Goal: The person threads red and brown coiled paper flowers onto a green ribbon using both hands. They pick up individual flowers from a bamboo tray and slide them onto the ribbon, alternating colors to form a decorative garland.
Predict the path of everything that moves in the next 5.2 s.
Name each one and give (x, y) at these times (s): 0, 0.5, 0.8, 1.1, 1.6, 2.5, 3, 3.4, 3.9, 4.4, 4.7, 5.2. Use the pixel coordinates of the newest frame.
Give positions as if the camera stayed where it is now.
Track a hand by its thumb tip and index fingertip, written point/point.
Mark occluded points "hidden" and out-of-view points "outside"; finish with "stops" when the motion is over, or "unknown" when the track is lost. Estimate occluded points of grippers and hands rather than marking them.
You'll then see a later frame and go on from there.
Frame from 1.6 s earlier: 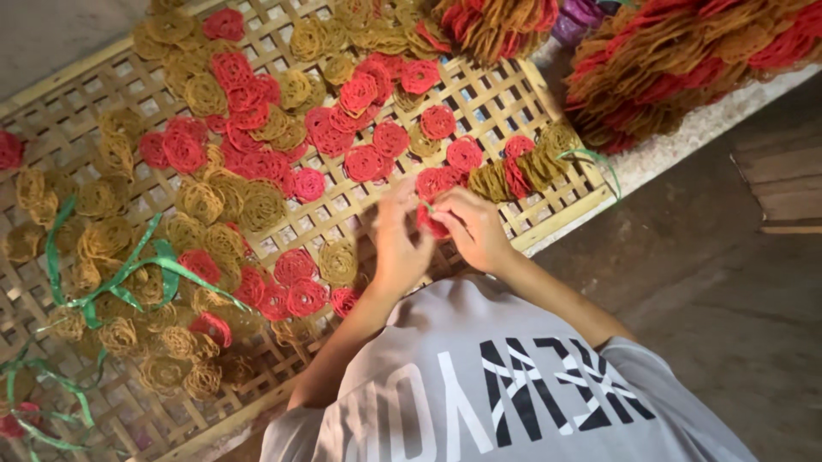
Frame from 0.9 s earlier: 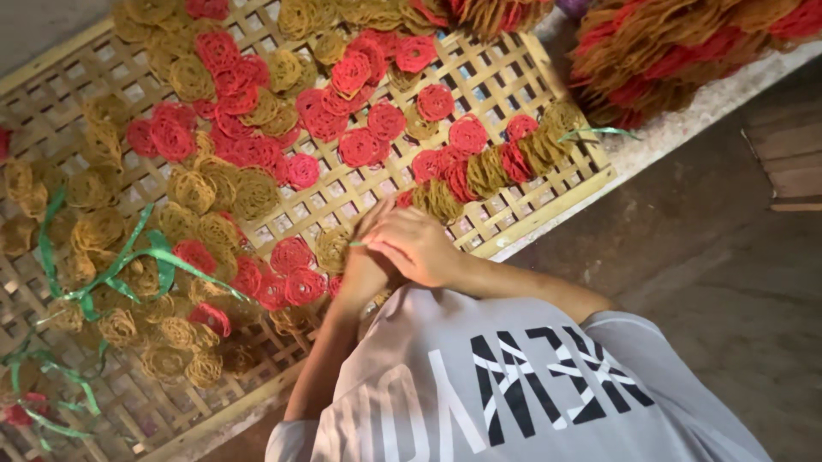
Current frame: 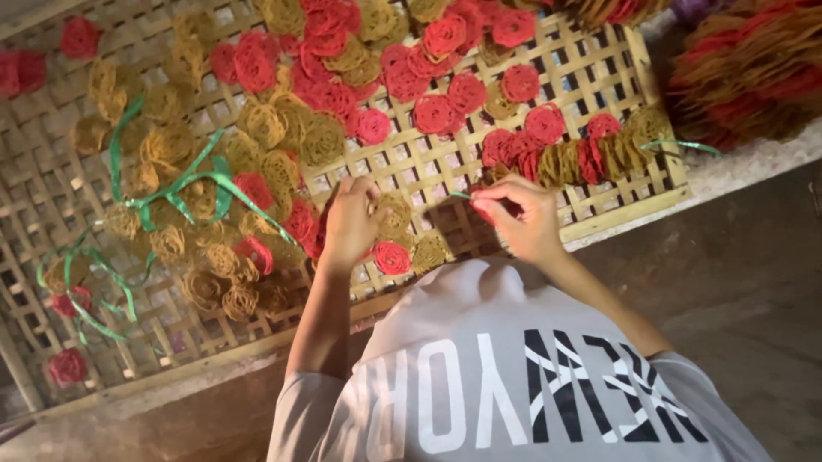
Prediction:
flower garland on green ribbon: (559, 162) (556, 159) (555, 160) (555, 162) (557, 165) (550, 183) (546, 199) (558, 195) (571, 186) (570, 175) (571, 170) (574, 167)
loose green ribbon: (173, 190) (173, 190) (173, 190) (173, 190) (173, 190) (173, 190) (178, 184) (331, 152) (396, 158) (333, 181) (373, 173) (142, 106)
heap of brown paper flowers: (272, 148) (272, 148) (272, 148) (272, 148) (272, 148) (272, 148) (271, 170) (375, 93) (393, 130) (400, 117) (397, 134) (397, 134)
brown paper flower: (390, 213) (436, 189) (444, 186) (446, 187) (455, 204) hidden hidden hidden hidden hidden hidden hidden
left hand: (388, 210)/(374, 196) (420, 179)/(414, 182) (432, 181)/(422, 186) (432, 183)/(422, 189) (440, 208)/(452, 203) (56, 224)/(47, 197) (231, 189)/(185, 183) (408, 147)/(372, 112) (240, 90)/(201, 65) (463, 205)/(422, 143) (391, 176)/(399, 163) (95, 128)/(31, 123)
right hand: (482, 200)/(480, 197) (468, 206)/(470, 198) (469, 205)/(471, 199) (469, 203)/(471, 197) (470, 204)/(475, 197) (505, 199)/(492, 214) (494, 190)/(481, 203) (507, 191)/(491, 203) (527, 195)/(509, 204) (532, 189)/(514, 197) (537, 188)/(518, 193) (517, 187)/(497, 178)

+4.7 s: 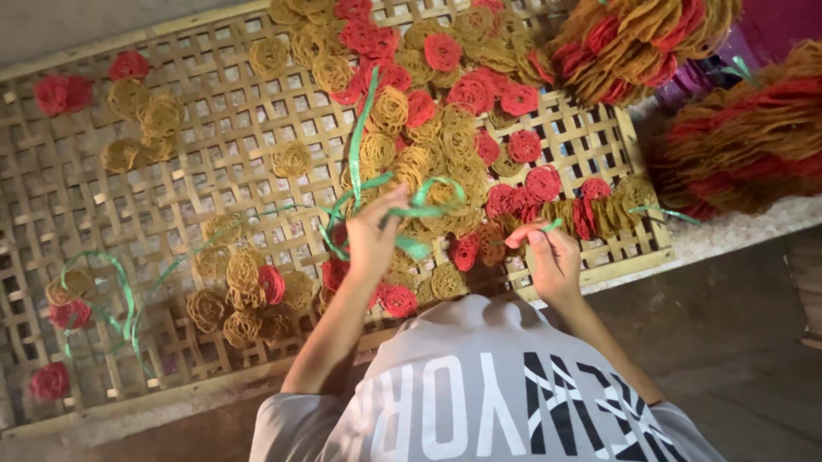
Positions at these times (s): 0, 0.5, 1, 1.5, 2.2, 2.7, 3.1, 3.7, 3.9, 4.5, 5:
loose green ribbon: (385, 205) (185, 127) (181, 196) (216, 196) stops
brown paper flower: hidden hidden hidden hidden (449, 209) (455, 211) (471, 214) (484, 246) hidden hidden hidden
left hand: (400, 211)/(409, 199) (138, 141)/(82, 131) (219, 168)/(235, 156) (436, 207)/(451, 181) (432, 213)/(435, 203) (436, 218)/(437, 200) (452, 223)/(469, 205) (477, 248)/(489, 235) (479, 242)/(492, 225) (417, 216)/(429, 209) (426, 222)/(440, 214)
right hand: (534, 231)/(516, 235) (515, 229)/(497, 220) (524, 230)/(506, 218) (507, 235)/(495, 228) (474, 228)/(481, 229) (464, 232)/(473, 233) (474, 225)/(478, 222) (512, 246)/(491, 220) (491, 246)/(483, 239) (476, 242)/(478, 239) (469, 236)/(474, 235)

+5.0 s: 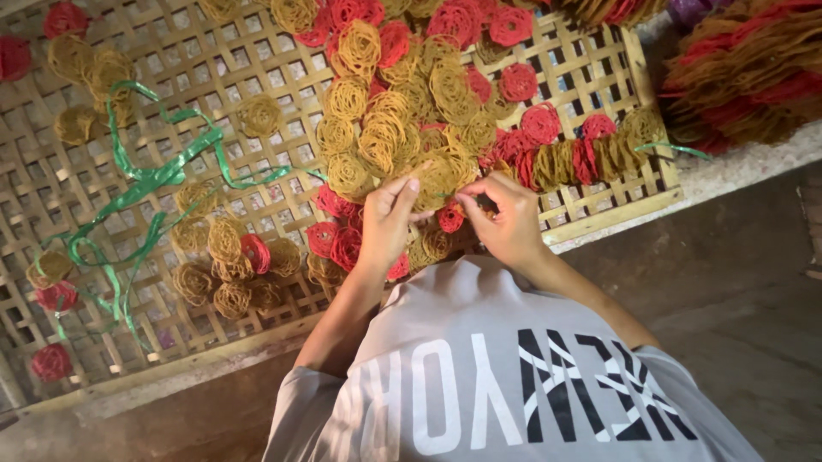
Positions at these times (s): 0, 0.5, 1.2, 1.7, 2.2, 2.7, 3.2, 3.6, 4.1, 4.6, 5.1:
brown paper flower: (432, 180) (434, 178) (470, 193) hidden hidden hidden hidden hidden hidden hidden hidden
brown paper flower: hidden hidden hidden hidden (411, 153) (442, 179) (464, 198) hidden hidden hidden hidden
brown paper flower: hidden hidden hidden hidden hidden hidden hidden (410, 191) (424, 184) (448, 185) hidden
left hand: (413, 181)/(429, 171) (422, 184)/(431, 164) (447, 201)/(461, 190) (464, 199)/(480, 180) (406, 175)/(410, 151) (423, 185)/(436, 163) (447, 207)/(457, 199) (411, 209)/(406, 163) (403, 187)/(417, 174) (427, 196)/(438, 177) (460, 195)/(471, 183)
right hand: (461, 195)/(466, 194) (457, 197)/(464, 194) (490, 183)/(485, 174) (480, 206)/(474, 199) (481, 194)/(479, 187) (452, 188)/(457, 184) (489, 190)/(482, 176) (483, 195)/(473, 193) (451, 198)/(454, 194) (455, 197)/(459, 191) (474, 204)/(472, 201)

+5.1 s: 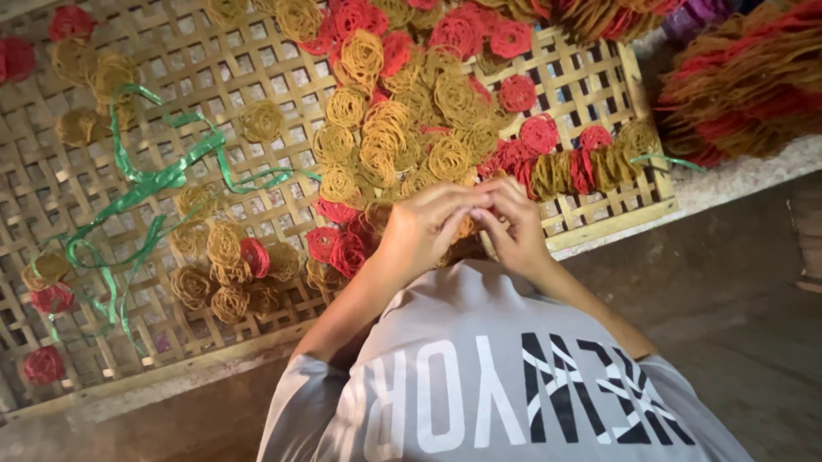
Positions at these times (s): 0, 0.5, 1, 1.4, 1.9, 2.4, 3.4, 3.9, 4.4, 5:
brown paper flower: hidden (444, 78) (438, 159) (441, 164) (449, 162) (451, 166) (467, 182) hidden hidden hidden
brown paper flower: hidden hidden hidden hidden hidden hidden hidden (370, 68) (427, 161) (443, 175)
left hand: (462, 199)/(474, 188) (452, 115)/(448, 81) (429, 175)/(427, 148) (429, 178)/(426, 152) (433, 183)/(433, 157) (436, 188)/(436, 163) (440, 171)/(452, 154) (352, 58)/(354, 50) (404, 161)/(413, 141) (427, 189)/(445, 170)
right hand: (476, 209)/(473, 206) (491, 194)/(487, 191) (459, 184)/(463, 179) (464, 190)/(468, 186) (462, 191)/(463, 185) (456, 186)/(462, 184) (471, 201)/(466, 201) (471, 198)/(468, 195) (455, 177)/(458, 175) (458, 183)/(466, 181)

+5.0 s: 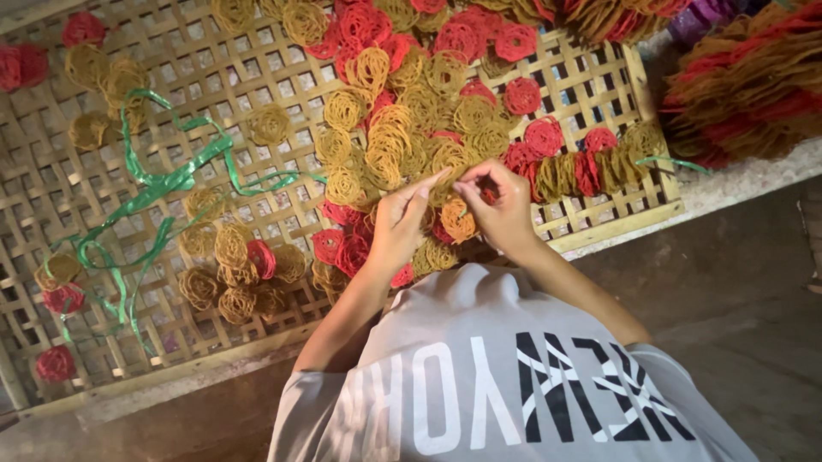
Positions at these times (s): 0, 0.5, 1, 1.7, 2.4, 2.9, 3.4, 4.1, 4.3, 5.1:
flower garland on green ribbon: (557, 176) (554, 176) (557, 179) (557, 186) (560, 185) (562, 188) (534, 189) (540, 187) (551, 184) (551, 185)
brown paper flower: (443, 177) (463, 204) hidden hidden hidden hidden hidden hidden hidden hidden
red paper flower: (399, 50) (399, 50) (407, 99) (417, 161) (429, 167) (431, 172) (376, 167) (397, 185) (415, 191) (421, 195)
left hand: (427, 191)/(445, 172) (446, 205)/(456, 195) (418, 78)/(413, 47) (396, 163)/(411, 168) (416, 180)/(419, 167) (418, 183)/(424, 190) (360, 176)/(374, 171) (385, 195)/(392, 181) (402, 196)/(408, 186) (410, 198)/(413, 192)
right hand: (458, 185)/(466, 182) (471, 203)/(474, 176) (472, 210)/(462, 214) (449, 179)/(452, 175) (448, 182)/(451, 177) (445, 191)/(444, 182) (414, 271)/(410, 257) (430, 240)/(428, 240) (444, 214)/(445, 218) (454, 214)/(456, 217)

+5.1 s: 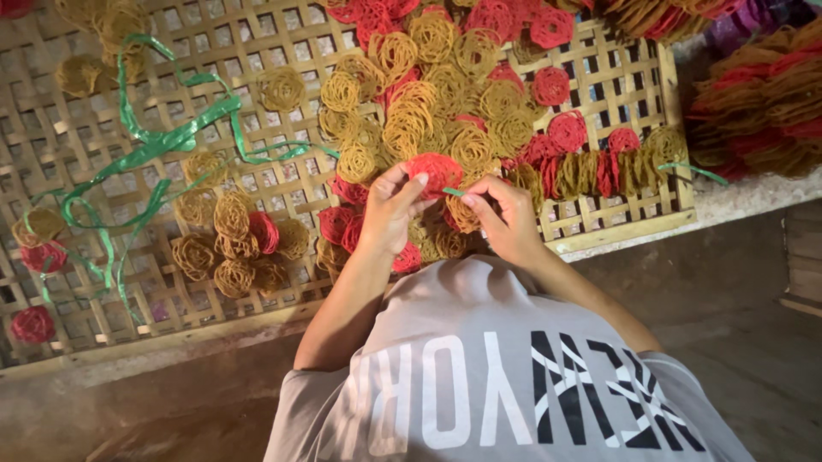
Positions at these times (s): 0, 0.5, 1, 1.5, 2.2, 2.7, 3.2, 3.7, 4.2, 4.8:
flower garland on green ribbon: (572, 173) (572, 174) (573, 173) (576, 173) (582, 170) (581, 180) (586, 183) (579, 170) (585, 169) (584, 175)
red paper flower: (435, 173) (433, 167) (446, 163) (453, 169) (471, 203) hidden hidden hidden hidden hidden
red paper flower: hidden hidden hidden hidden hidden hidden (503, 27) (432, 79) (436, 138) (439, 143)
left hand: (422, 175)/(425, 170) (421, 168)/(426, 148) (432, 173)/(434, 147) (439, 184)/(445, 158) (460, 189)/(461, 183) (490, 37)/outside (489, 42)/(501, 0) (414, 73)/(411, 75) (423, 146)/(417, 145) (428, 156)/(421, 155)
right hand: (468, 196)/(469, 199) (456, 182)/(462, 184) (452, 176)/(462, 181) (455, 176)/(462, 181) (491, 188)/(486, 173) (467, 203)/(462, 199) (484, 174)/(484, 175) (483, 152)/(482, 153) (465, 153)/(469, 154) (464, 156)/(464, 162)

